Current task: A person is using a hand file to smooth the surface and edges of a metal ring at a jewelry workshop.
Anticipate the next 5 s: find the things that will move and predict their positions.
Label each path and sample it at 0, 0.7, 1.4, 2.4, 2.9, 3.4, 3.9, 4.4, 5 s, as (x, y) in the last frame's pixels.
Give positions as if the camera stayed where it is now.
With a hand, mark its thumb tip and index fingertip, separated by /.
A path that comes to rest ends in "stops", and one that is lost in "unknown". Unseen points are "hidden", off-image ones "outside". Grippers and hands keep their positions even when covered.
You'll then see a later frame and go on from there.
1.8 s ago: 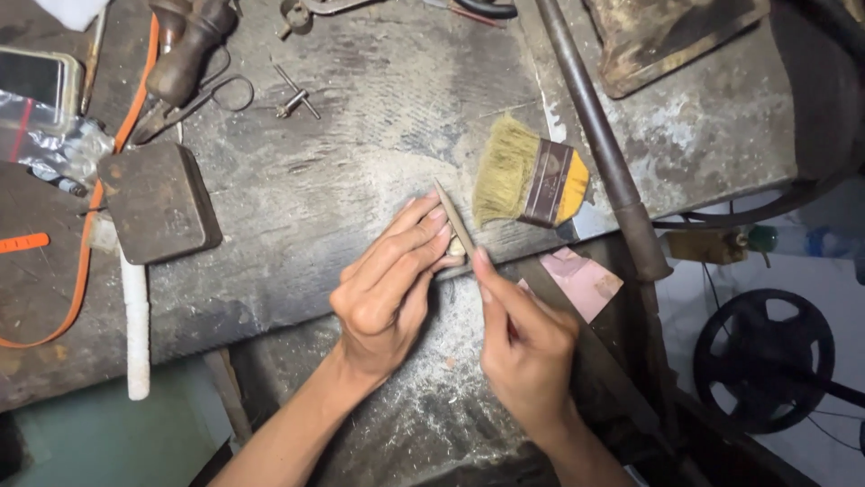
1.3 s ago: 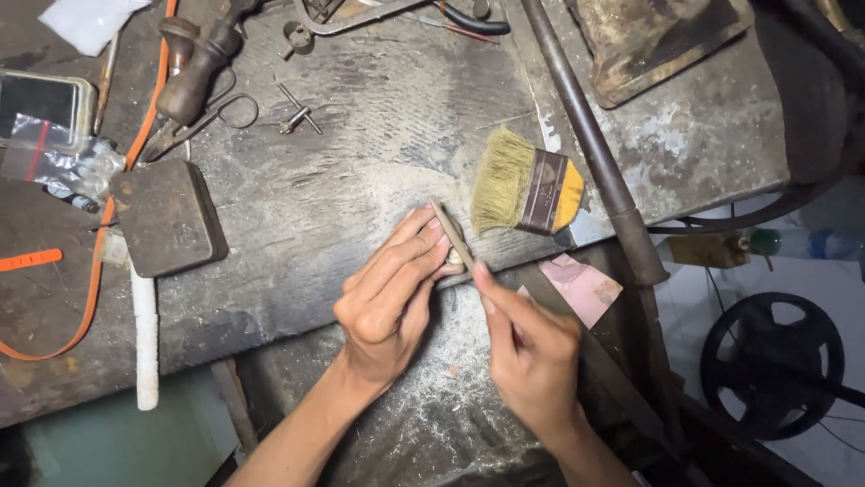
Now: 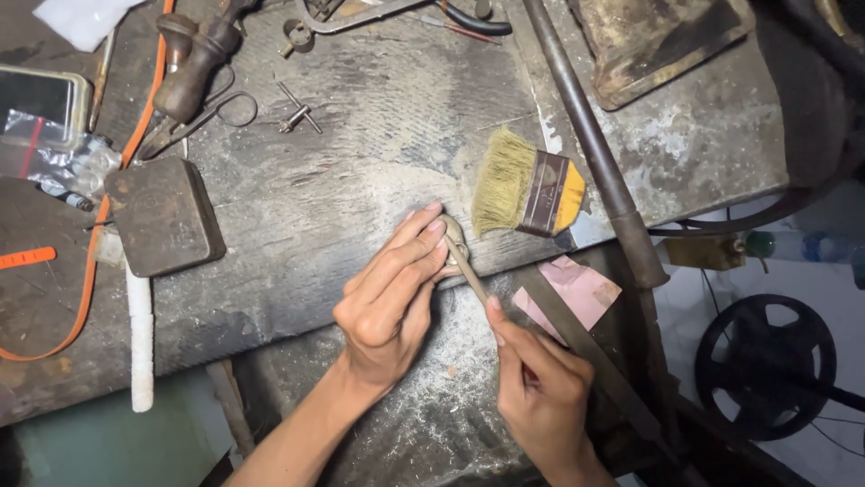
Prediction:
slim metal hand file with red handle: (477, 287) (471, 276) (459, 244) (480, 277) (461, 240) (521, 257) (478, 284) (477, 288) (474, 277)
left hand: (446, 260)/(451, 248) (446, 262)/(449, 250) (445, 264)/(448, 252) (448, 259)/(453, 246) (448, 264)/(452, 249) (451, 261)/(455, 246) (462, 270)/(450, 240) (451, 263)/(449, 242) (447, 261)/(449, 245)
right hand: (500, 328)/(493, 303) (489, 314)/(484, 286) (487, 285)/(472, 259) (501, 309)/(491, 287) (492, 278)/(474, 251) (531, 294)/(534, 266) (490, 311)/(486, 292) stops

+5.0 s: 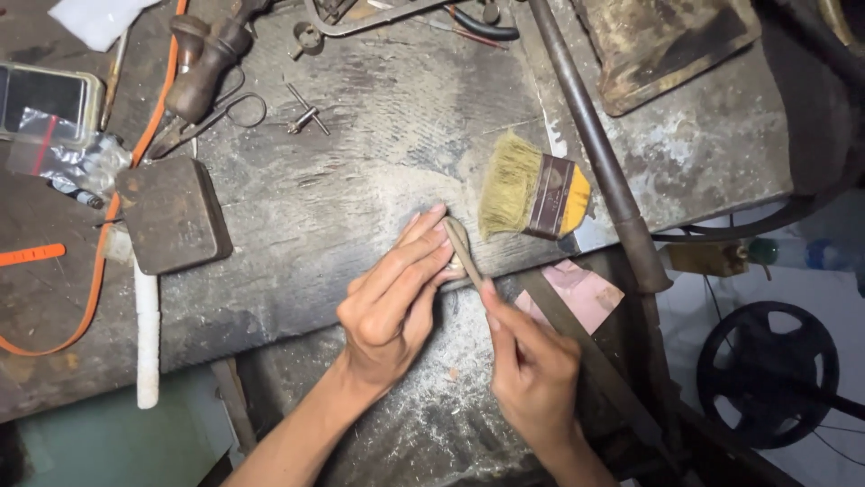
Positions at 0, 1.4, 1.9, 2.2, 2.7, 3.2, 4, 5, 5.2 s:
slim metal hand file with red handle: (477, 280) (470, 258) (476, 273) (472, 269) (466, 245) (475, 276) (459, 239) (465, 249) (458, 234)
right hand: (491, 315)/(486, 290) (485, 292)/(481, 264) (486, 314)/(484, 284) (486, 307)/(482, 278) (481, 288)/(478, 259) (489, 314)/(483, 287) (478, 286)/(472, 254) (482, 291)/(473, 259) (479, 278)/(472, 239)

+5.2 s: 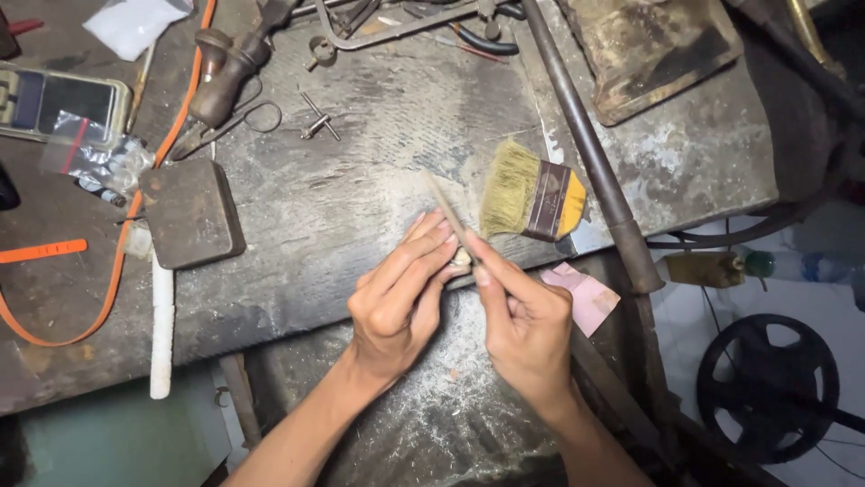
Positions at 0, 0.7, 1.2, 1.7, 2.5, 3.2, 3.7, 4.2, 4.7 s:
slim metal hand file with red handle: (459, 233) (501, 290) (496, 288) (493, 284) (488, 281) (495, 289) (489, 276) (475, 249) (494, 289)
left hand: (453, 262)/(455, 244) (455, 251)/(488, 247) (460, 260)/(483, 245) (458, 257)/(479, 248) (460, 256)/(481, 247) (464, 258)/(485, 239) (462, 256)/(479, 253) (462, 255)/(479, 256) (462, 256)/(482, 247)
right hand: (479, 276)/(473, 238) (512, 319)/(512, 288) (511, 309)/(510, 283) (510, 309)/(503, 285) (500, 310)/(500, 287) (507, 314)/(507, 289) (499, 305)/(501, 281) (497, 281)/(490, 253) (503, 312)/(502, 290)

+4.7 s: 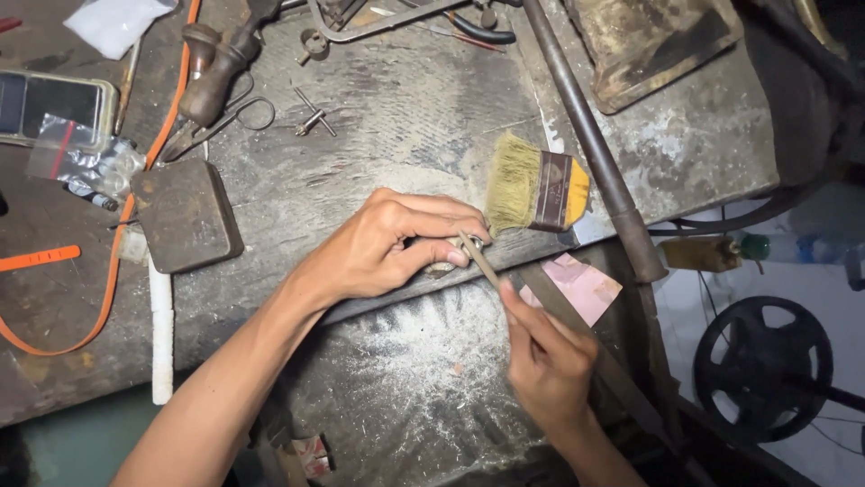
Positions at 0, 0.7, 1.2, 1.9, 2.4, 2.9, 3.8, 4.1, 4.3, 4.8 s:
slim metal hand file with red handle: (497, 285) (484, 260) (500, 289) (494, 279) (493, 277) (472, 239) (486, 272) (479, 251) (492, 268) (481, 245)
right hand: (507, 308)/(506, 286) (498, 295)/(497, 268) (506, 314)/(511, 289) (502, 307)/(504, 284) (500, 307)/(501, 285) (494, 272)/(487, 248) (496, 308)/(498, 283) (499, 286)/(495, 259) (504, 299)/(504, 274) (501, 275)/(496, 250)

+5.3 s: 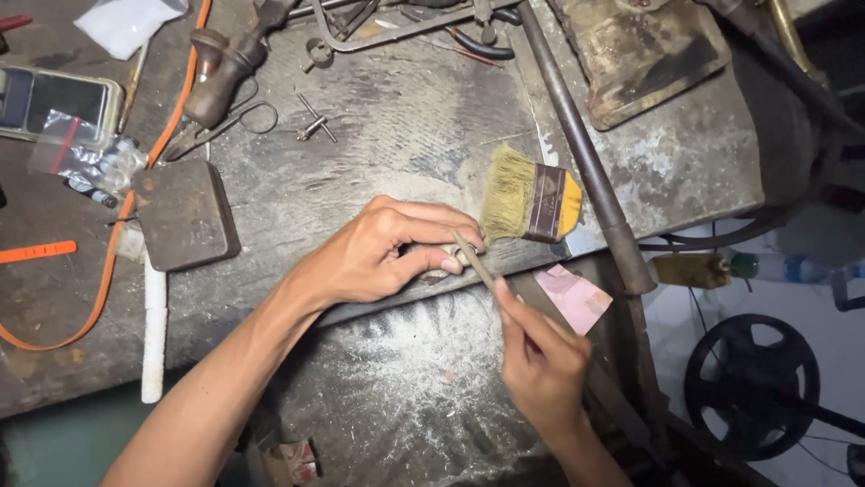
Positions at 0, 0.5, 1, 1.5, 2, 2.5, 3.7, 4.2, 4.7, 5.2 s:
slim metal hand file with red handle: (491, 284) (490, 256) (432, 197) (432, 197) (432, 197) (432, 197) (483, 295) (477, 296) (463, 294) (444, 245)
metal ring with blue stone: (464, 254) (440, 259) (394, 320) (395, 359) (384, 343) (384, 330) (436, 266) (446, 264) (445, 259) (440, 252)
wide paintbrush with yellow stub handle: (531, 198) (531, 198) (531, 199) (564, 325) (501, 339) (539, 177) (545, 141) stops
left hand: (461, 262)/(479, 256) (458, 285)/(448, 245) (404, 331)/(399, 301) (394, 357)/(396, 327) (383, 347)/(382, 321) (400, 354)/(385, 306) (442, 277)/(440, 268) (443, 265)/(442, 252) (456, 264)/(442, 258) (457, 258)/(435, 246)
right hand: (498, 309)/(501, 283) (507, 283)/(501, 263) (502, 228)/(577, 185) (580, 347)/(632, 333) (517, 356)/(527, 332) (547, 216)/(611, 152) (487, 358)/(481, 356) (485, 348)/(484, 309) (472, 347)/(463, 324) (463, 306)/(454, 274)

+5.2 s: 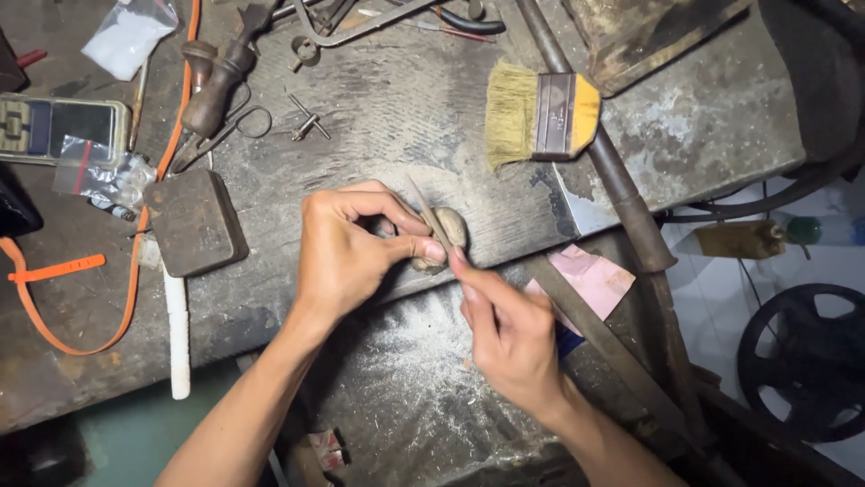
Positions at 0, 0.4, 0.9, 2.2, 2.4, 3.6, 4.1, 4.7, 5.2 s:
slim metal hand file with red handle: (441, 233) (440, 234) (457, 264) (464, 287) (457, 266) (465, 277) (468, 285) (438, 238) (470, 294)
right hand: (465, 293)/(454, 261) (466, 294)/(453, 264) (471, 314)/(459, 288) (471, 333)/(465, 310) (463, 310)/(456, 285) (482, 333)/(471, 307) (488, 348)/(477, 316) (464, 304)/(452, 274) (486, 351)/(478, 322)

